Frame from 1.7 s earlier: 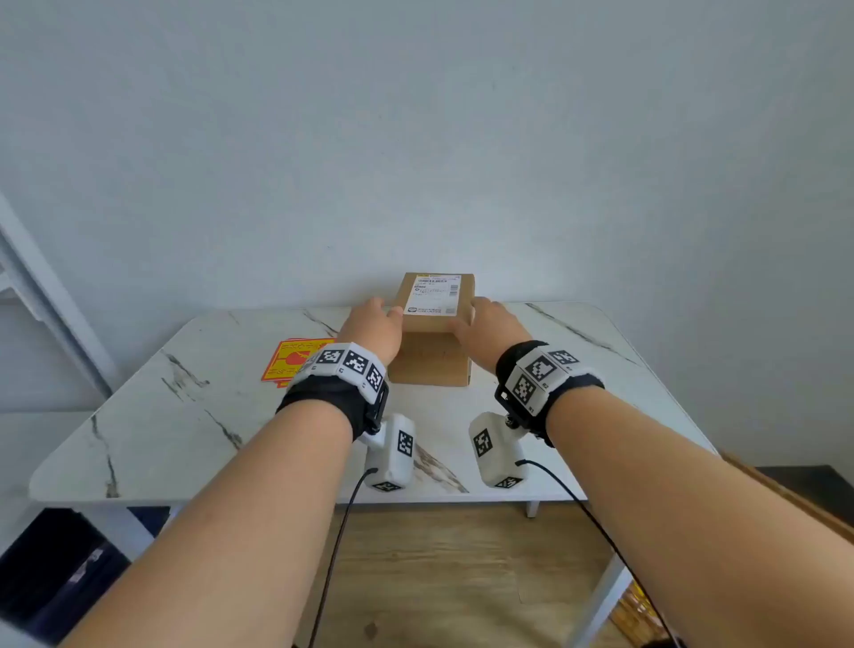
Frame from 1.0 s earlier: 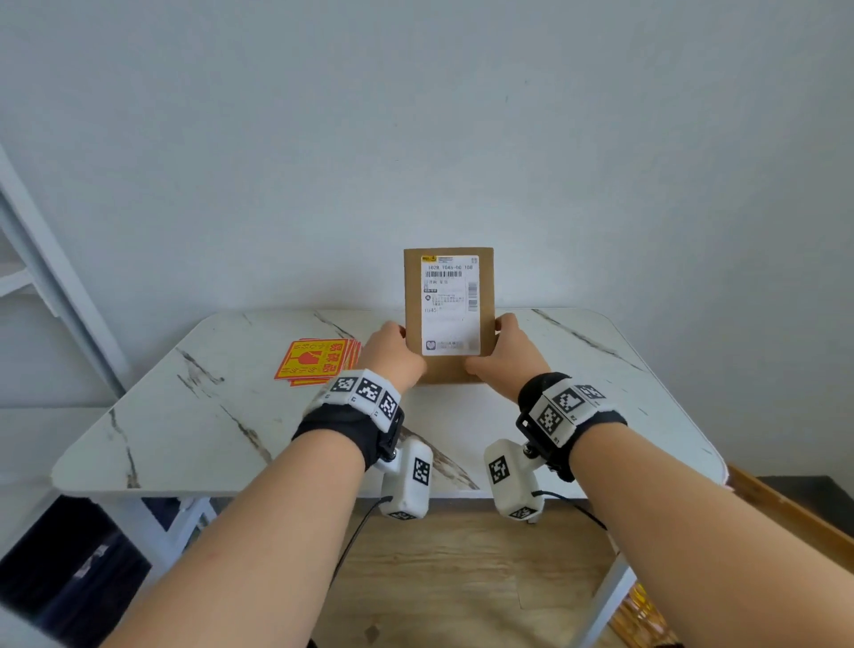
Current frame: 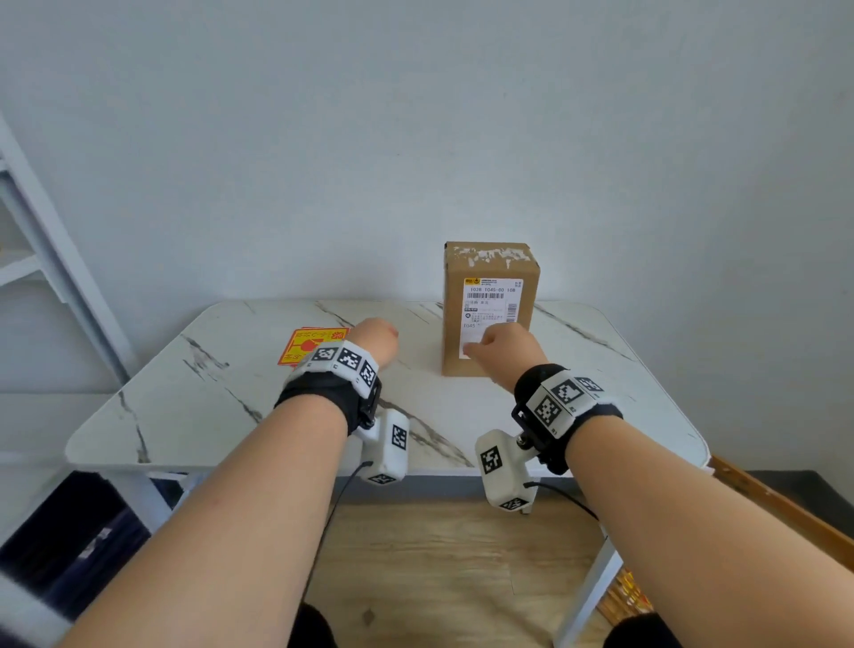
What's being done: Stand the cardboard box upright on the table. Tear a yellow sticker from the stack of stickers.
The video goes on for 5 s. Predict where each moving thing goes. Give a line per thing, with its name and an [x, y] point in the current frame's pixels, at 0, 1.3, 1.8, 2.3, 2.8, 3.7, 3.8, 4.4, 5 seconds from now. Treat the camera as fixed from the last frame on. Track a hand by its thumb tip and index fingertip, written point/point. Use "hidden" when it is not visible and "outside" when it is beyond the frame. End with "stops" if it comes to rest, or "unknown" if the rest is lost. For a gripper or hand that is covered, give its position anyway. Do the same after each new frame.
yellow fragile sticker: [314, 345] [323, 341] [353, 354] [437, 423] [441, 426] [446, 421] stops
left hand: [376, 341]/[382, 336] [294, 374]/[314, 363] [325, 334]/[307, 312] [401, 409]/[398, 404] [405, 413]/[406, 416] [418, 415]/[417, 413] stops
right hand: [473, 346]/[484, 359] [350, 349]/[358, 337] [396, 332]/[373, 340] [457, 380]/[447, 366] [442, 412]/[437, 408] [424, 417]/[422, 423] stops

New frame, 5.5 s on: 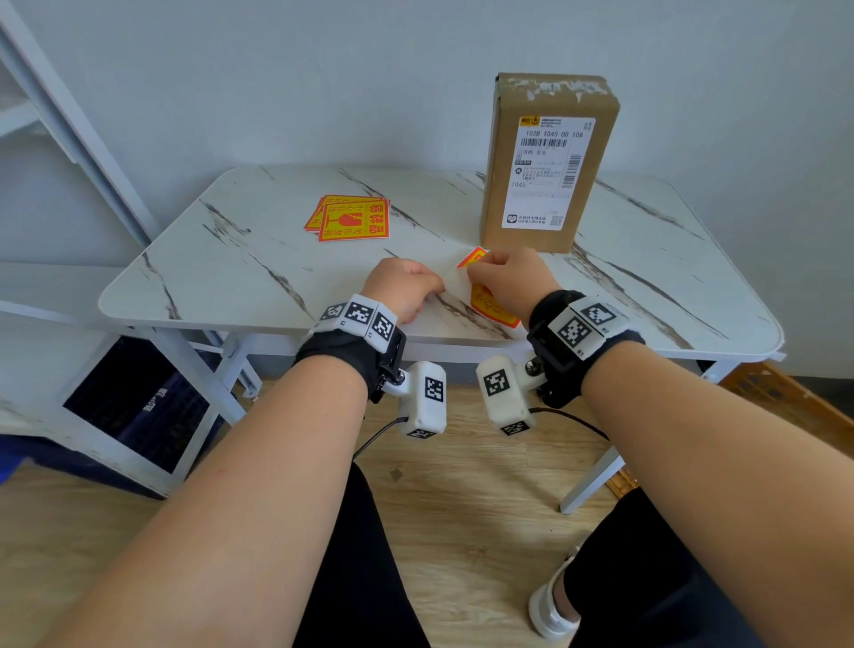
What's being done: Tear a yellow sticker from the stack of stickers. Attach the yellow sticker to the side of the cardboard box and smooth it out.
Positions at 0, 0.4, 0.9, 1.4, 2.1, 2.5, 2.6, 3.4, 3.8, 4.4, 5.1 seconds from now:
yellow fragile sticker: [488, 289] [472, 263] [467, 241] [481, 236] [478, 196] [482, 221] [477, 176] [563, 31] [567, 24] [552, 72] [552, 73]
white sticker backing paper: hidden [428, 265] [368, 267] [373, 241] hidden hidden hidden hidden hidden hidden hidden
left hand: [441, 285]/[442, 293] [387, 242]/[395, 244] [314, 266]/[311, 270] [344, 253]/[345, 237] [480, 238]/[447, 217] [442, 196]/[442, 200] [436, 178]/[435, 185] [517, 60]/[489, 35] [531, 30]/[492, 22] [534, 66]/[491, 66] [533, 71]/[491, 65]
right hand: [471, 269]/[473, 282] [504, 250]/[507, 261] [525, 224]/[531, 230] [506, 213]/[510, 222] [498, 194]/[496, 203] [485, 181]/[495, 191] [507, 178]/[519, 173] [612, 70]/[609, 69] [616, 48]/[633, 35] [599, 75]/[611, 64] [601, 79]/[610, 65]

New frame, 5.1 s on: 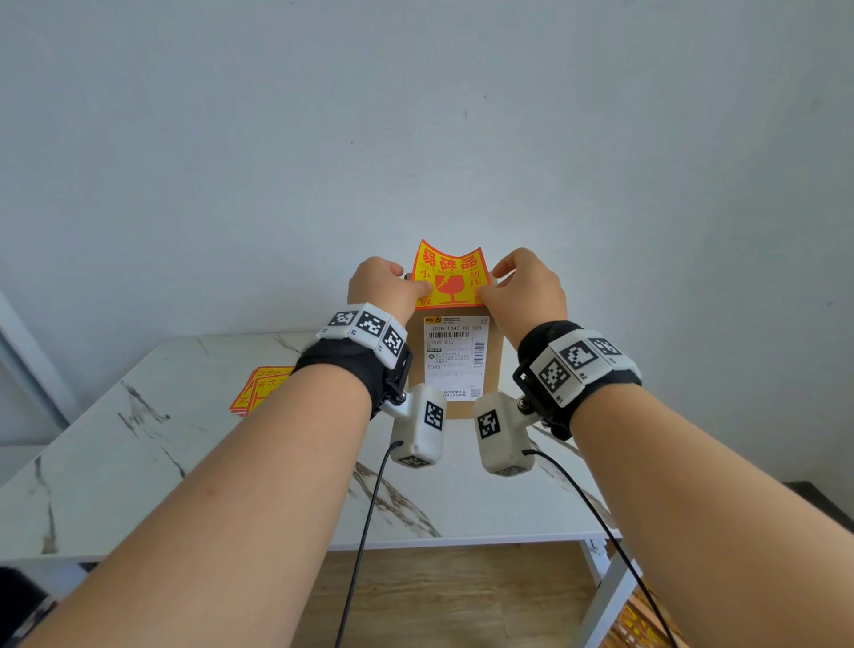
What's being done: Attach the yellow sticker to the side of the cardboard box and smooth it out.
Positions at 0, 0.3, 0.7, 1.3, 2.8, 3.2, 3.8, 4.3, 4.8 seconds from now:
cardboard box with shipping label: [455, 347] [455, 347] [455, 347] [455, 347] [455, 347] [455, 347] [455, 347] [455, 347] [442, 366]
yellow fragile sticker: [450, 278] [450, 281] [451, 282] [448, 284] [435, 306] stops
left hand: [433, 278]/[399, 269] [433, 283]/[399, 270] [431, 284]/[392, 263] [423, 286]/[420, 290] [420, 293]/[417, 284] [420, 297]/[419, 280] [421, 295]/[397, 260] [425, 300]/[409, 281] [418, 297]/[405, 270]
right hand: [490, 284]/[496, 271] [491, 286]/[495, 272] [490, 288]/[493, 273] [487, 290]/[496, 283] [452, 285]/[421, 278] [455, 283]/[434, 280] [461, 287]/[459, 297] [465, 283]/[440, 286] [473, 289]/[464, 274]

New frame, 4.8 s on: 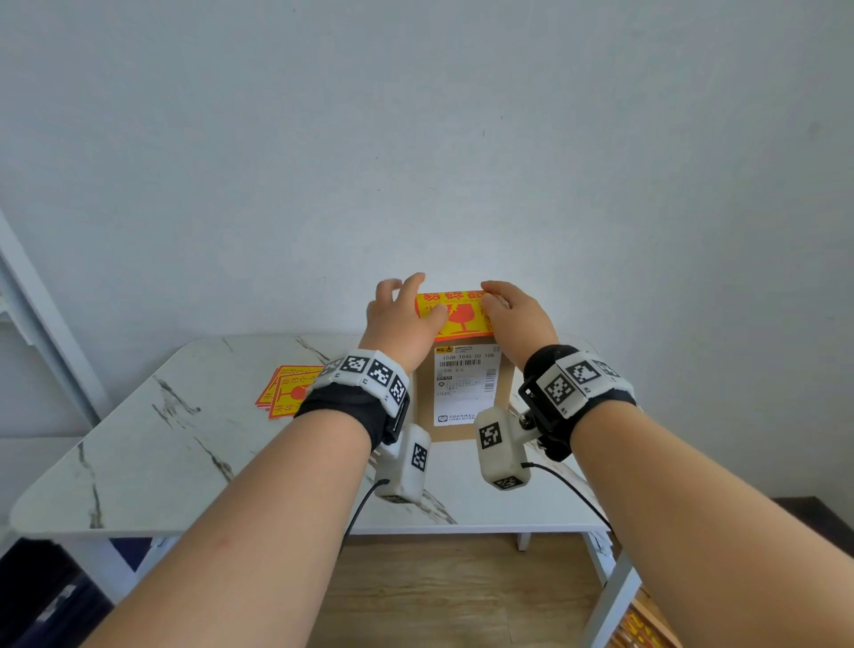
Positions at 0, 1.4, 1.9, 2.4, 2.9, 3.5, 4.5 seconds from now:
cardboard box with shipping label: [460, 365] [460, 372] [437, 378] [436, 400] [430, 410] [433, 413] [435, 418]
yellow fragile sticker: [455, 315] [455, 318] [439, 370] [444, 415] [439, 436] stops
left hand: [438, 301]/[425, 277] [436, 314]/[410, 284] [425, 376]/[413, 302] [428, 405]/[427, 362] [407, 381]/[425, 387] [434, 401]/[420, 391] [407, 394]/[415, 374]
right hand: [489, 295]/[480, 282] [491, 322]/[490, 301] [484, 350]/[463, 297] [471, 379]/[458, 359] [446, 400]/[457, 378] [457, 394]/[457, 378] [460, 399]/[455, 379]

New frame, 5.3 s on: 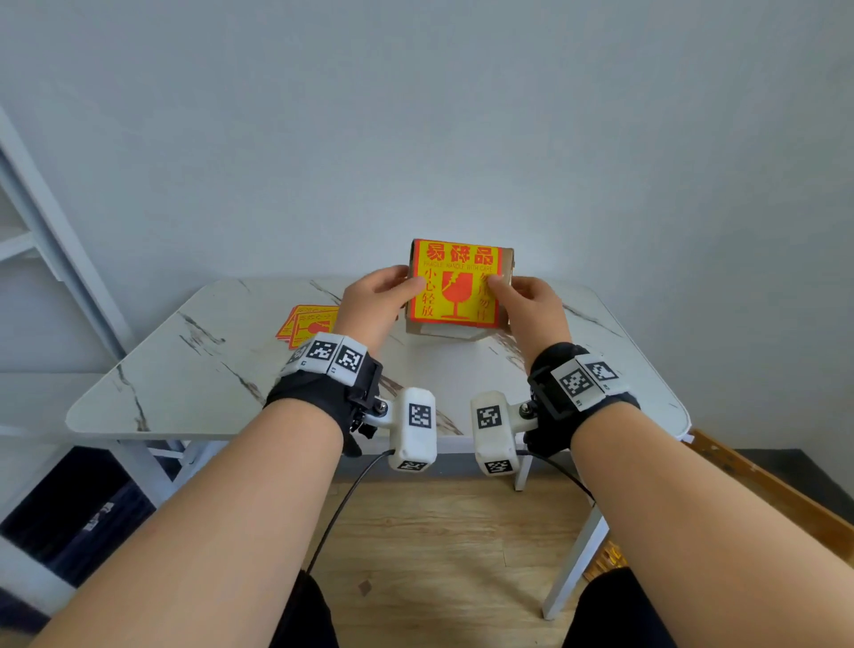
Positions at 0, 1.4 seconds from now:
cardboard box with shipping label: [459, 289] [459, 260]
yellow fragile sticker: [456, 283] [458, 213]
left hand: [424, 280]/[418, 269] [436, 259]/[441, 269]

